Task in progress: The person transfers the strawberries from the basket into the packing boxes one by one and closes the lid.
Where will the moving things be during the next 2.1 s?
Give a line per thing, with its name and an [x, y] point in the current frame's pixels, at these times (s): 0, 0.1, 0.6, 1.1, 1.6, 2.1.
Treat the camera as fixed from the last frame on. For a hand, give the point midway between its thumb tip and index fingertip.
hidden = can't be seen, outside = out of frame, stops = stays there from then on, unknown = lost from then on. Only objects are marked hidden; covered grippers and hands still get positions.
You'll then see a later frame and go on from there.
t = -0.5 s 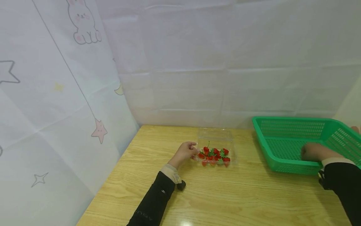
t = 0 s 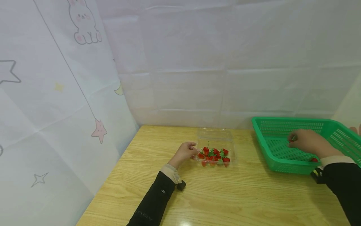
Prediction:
red strawberry: [293, 138] [288, 136] [258, 130] [220, 139] [206, 145] [202, 147]
right hand: [293, 145] [289, 142] [256, 134] [220, 143] [207, 148] [204, 150]

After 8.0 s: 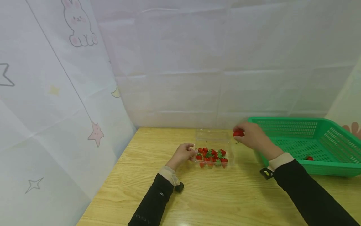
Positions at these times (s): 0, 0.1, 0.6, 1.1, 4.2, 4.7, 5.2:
red strawberry: [239, 133] [231, 136] [205, 148] [202, 150] stops
right hand: [238, 136] [230, 138] [206, 149] [203, 153] unknown

